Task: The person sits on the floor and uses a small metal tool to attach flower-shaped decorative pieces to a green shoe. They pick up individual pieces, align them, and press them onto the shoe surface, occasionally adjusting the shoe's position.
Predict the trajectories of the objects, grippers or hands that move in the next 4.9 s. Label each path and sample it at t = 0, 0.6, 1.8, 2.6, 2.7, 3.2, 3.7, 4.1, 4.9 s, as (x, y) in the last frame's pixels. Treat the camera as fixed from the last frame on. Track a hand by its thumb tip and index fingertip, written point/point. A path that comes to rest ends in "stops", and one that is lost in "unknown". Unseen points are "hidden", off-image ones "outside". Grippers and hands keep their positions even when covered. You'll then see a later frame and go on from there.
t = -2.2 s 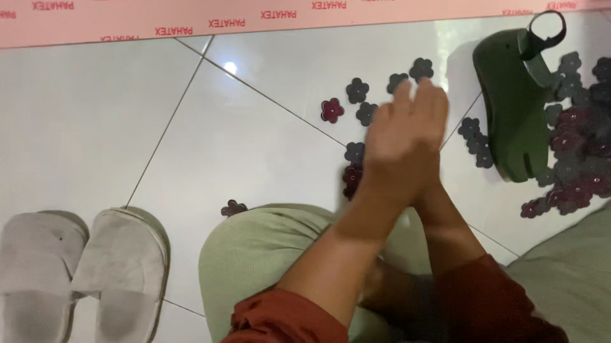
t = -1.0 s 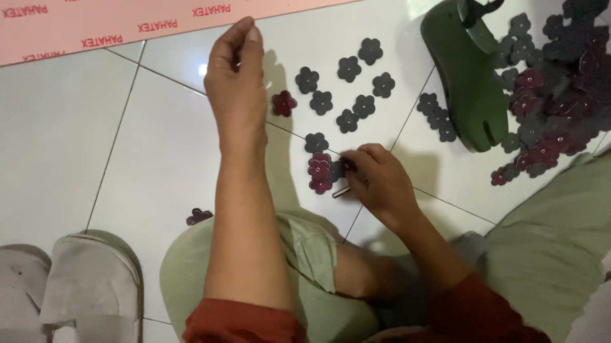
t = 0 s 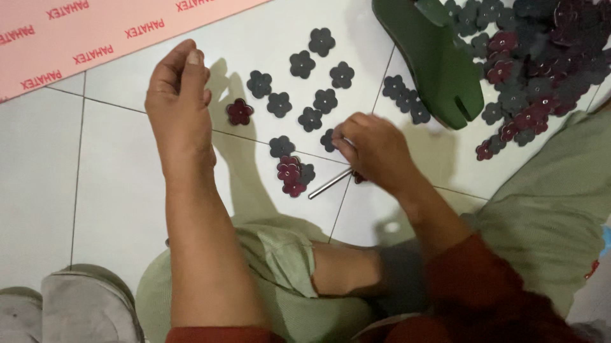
grey and maroon flower piece: (330, 140) (316, 130) hidden hidden (341, 161) stops
grey flower piece: (281, 147) (281, 147) (299, 139) (281, 155) stops
grey and maroon flower piece: (288, 166) (288, 166) (288, 166) (349, 163) (366, 142) (358, 148) (361, 144) stops
grey and maroon flower piece: hidden hidden hidden (283, 183) (283, 183) (283, 183) (283, 183) (278, 181) (360, 128)
left hand: (196, 55)/(194, 44) (170, 41)/(170, 33) (244, 68)/(239, 54) (234, 89)/(230, 73) (232, 92)/(228, 76) (217, 94)/(214, 79) (212, 85)/(210, 69) (226, 82)/(224, 67) (207, 90)/(206, 75)
right hand: (335, 144)/(337, 141) (324, 124)/(324, 120) (313, 140)/(307, 137) (342, 167)/(345, 161) (365, 143)/(371, 140) (360, 151)/(365, 147) (344, 141)/(347, 145) (281, 181)/(294, 174) (369, 136)/(371, 134)

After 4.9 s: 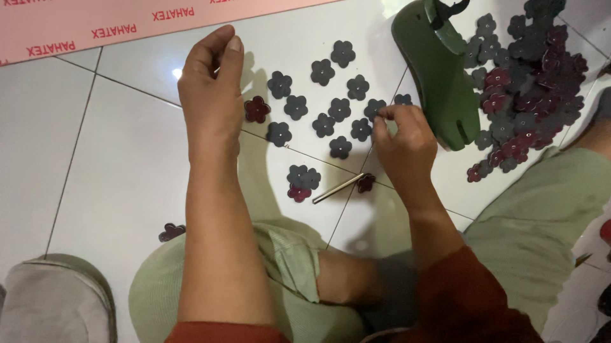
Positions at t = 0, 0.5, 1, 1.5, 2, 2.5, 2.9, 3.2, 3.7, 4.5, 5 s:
grey and maroon flower piece: (375, 110) (374, 105) (391, 109) stops
grey flower piece: hidden hidden (336, 178) (324, 144) (322, 139) (326, 139) stops
maroon flower piece with grey back: (366, 183) (366, 183) (366, 183) (366, 183) (366, 183) (366, 183) (366, 183) (366, 183) (389, 180) (395, 162) (384, 158)
left hand: (235, 45)/(232, 34) (236, 41)/(233, 28) (276, 48)/(268, 40) (281, 49)/(273, 41) (285, 52)/(276, 44) (285, 51)/(277, 43) (314, 64)/(309, 65) (369, 125)/(361, 123) (378, 162)/(373, 152) (384, 162)/(389, 156) (374, 161)/(377, 154)
right hand: (381, 120)/(384, 117) (374, 104)/(382, 100) (327, 184)/(329, 170) (333, 143)/(337, 136) (326, 141)/(329, 140) (313, 150)/(316, 146) (333, 152)/(335, 147) (399, 180)/(402, 175) (386, 187)/(391, 180) (389, 170)/(395, 166) (380, 163)/(391, 152)

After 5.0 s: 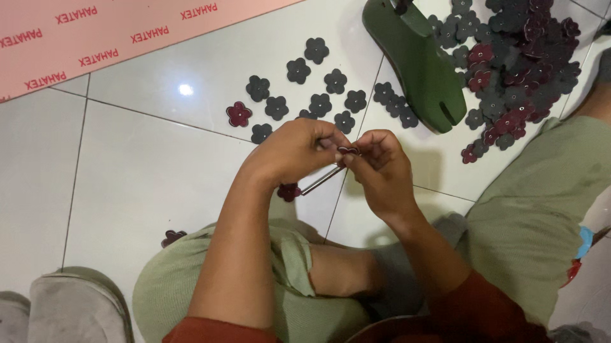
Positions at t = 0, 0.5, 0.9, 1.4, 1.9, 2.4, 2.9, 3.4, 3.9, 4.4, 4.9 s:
maroon flower piece with grey back: (347, 152) (326, 148) (286, 139) (263, 161) (262, 154) stops
maroon flower piece with grey back: (291, 175) (291, 175) (291, 175) (293, 173) (296, 172) (305, 155) (266, 90) (294, 123) (312, 134) (310, 136) (311, 140)
left hand: (337, 156)/(343, 148) (319, 148)/(323, 144) (270, 112)/(276, 111) (241, 77)/(228, 69) (268, 98)/(262, 109) (300, 148)/(297, 136) (248, 88)/(247, 78) (286, 128)/(290, 106) (307, 139)/(310, 127) (304, 142)/(309, 131) (303, 142)/(310, 134)
right hand: (350, 158)/(359, 145) (331, 158)/(330, 141) (297, 144)/(297, 137) (268, 162)/(270, 158) (307, 177)/(300, 166) (312, 158)/(313, 153) (306, 166)/(303, 157) (311, 152)/(313, 145) (314, 144)/(315, 138) stops

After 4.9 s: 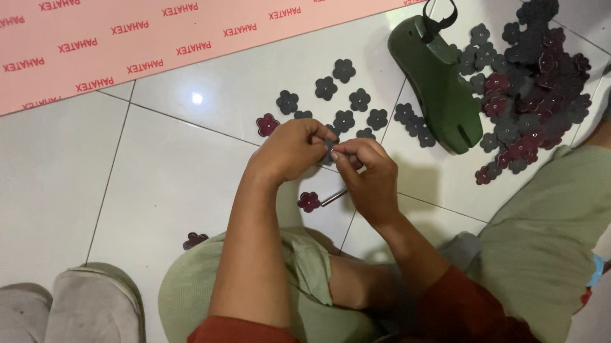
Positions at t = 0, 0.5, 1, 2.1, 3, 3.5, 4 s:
maroon flower piece with grey back: (328, 149) hidden hidden (325, 114) (364, 165) (405, 200) (400, 180)
left hand: (323, 149)/(329, 142) (337, 134)/(337, 125) (367, 111)/(361, 92) (326, 123)/(326, 94) (356, 160)/(358, 145) (390, 196)/(388, 190) (394, 189)/(385, 169)
right hand: (336, 154)/(337, 149) (340, 158)/(335, 143) (379, 121)/(368, 109) (341, 116)/(341, 93) (370, 176)/(373, 166) (410, 212)/(411, 203) (404, 190)/(402, 187)

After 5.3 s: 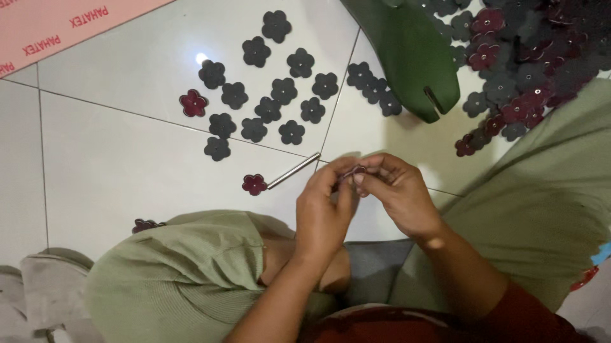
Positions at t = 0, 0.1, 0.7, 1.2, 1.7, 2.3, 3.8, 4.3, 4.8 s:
maroon flower piece with grey back: (354, 172) (353, 172) (352, 174) (352, 176) (350, 176) (348, 176) (141, 63) stops
left hand: (349, 177)/(350, 157) (345, 179)/(346, 157) (344, 176)/(345, 154) (345, 179)/(343, 154) (345, 178)/(336, 151) (344, 178)/(344, 158) (142, 63)/(125, 40) (140, 64)/(126, 43) (145, 68)/(129, 44)
right hand: (362, 178)/(357, 168) (361, 177)/(356, 169) (359, 176)/(353, 173) (359, 180)/(353, 175) (363, 177)/(353, 172) (358, 177)/(354, 169) (234, 111)/(219, 99) (197, 105)/(194, 101) (225, 70)/(214, 47)

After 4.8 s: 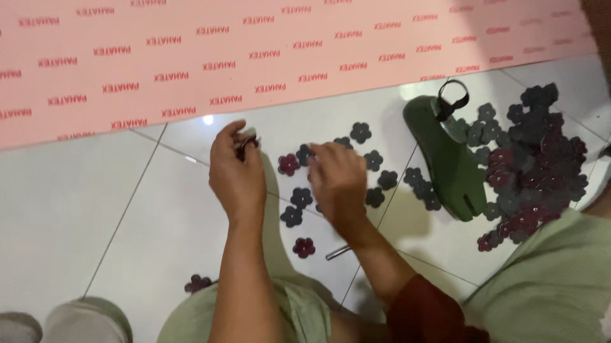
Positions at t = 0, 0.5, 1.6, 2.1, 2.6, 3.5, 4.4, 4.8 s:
green shoe last with black strap: (445, 156) (445, 156) (445, 156) (445, 156) (435, 156) (459, 188) (438, 193) (477, 191)
small metal rod tool: (340, 252) (340, 252) (342, 254) (344, 268) (366, 305) (366, 305) (412, 265) (420, 218)
maroon flower piece with grey back: (247, 144) (251, 140) (278, 162) (270, 162) (282, 149) (403, 132) stops
left hand: (248, 146)/(242, 127) (250, 144)/(247, 127) (291, 172)/(280, 148) (276, 166)/(269, 156) (290, 150)/(271, 139) (387, 173)/(376, 169) (405, 269)/(397, 265) (450, 231)/(443, 222)
right hand: (313, 159)/(313, 143) (362, 134)/(362, 123) (351, 263)/(345, 245) (358, 274)/(352, 263) (427, 195)/(470, 167) (451, 220)/(499, 185) (436, 223)/(471, 191) (377, 228)/(417, 206)

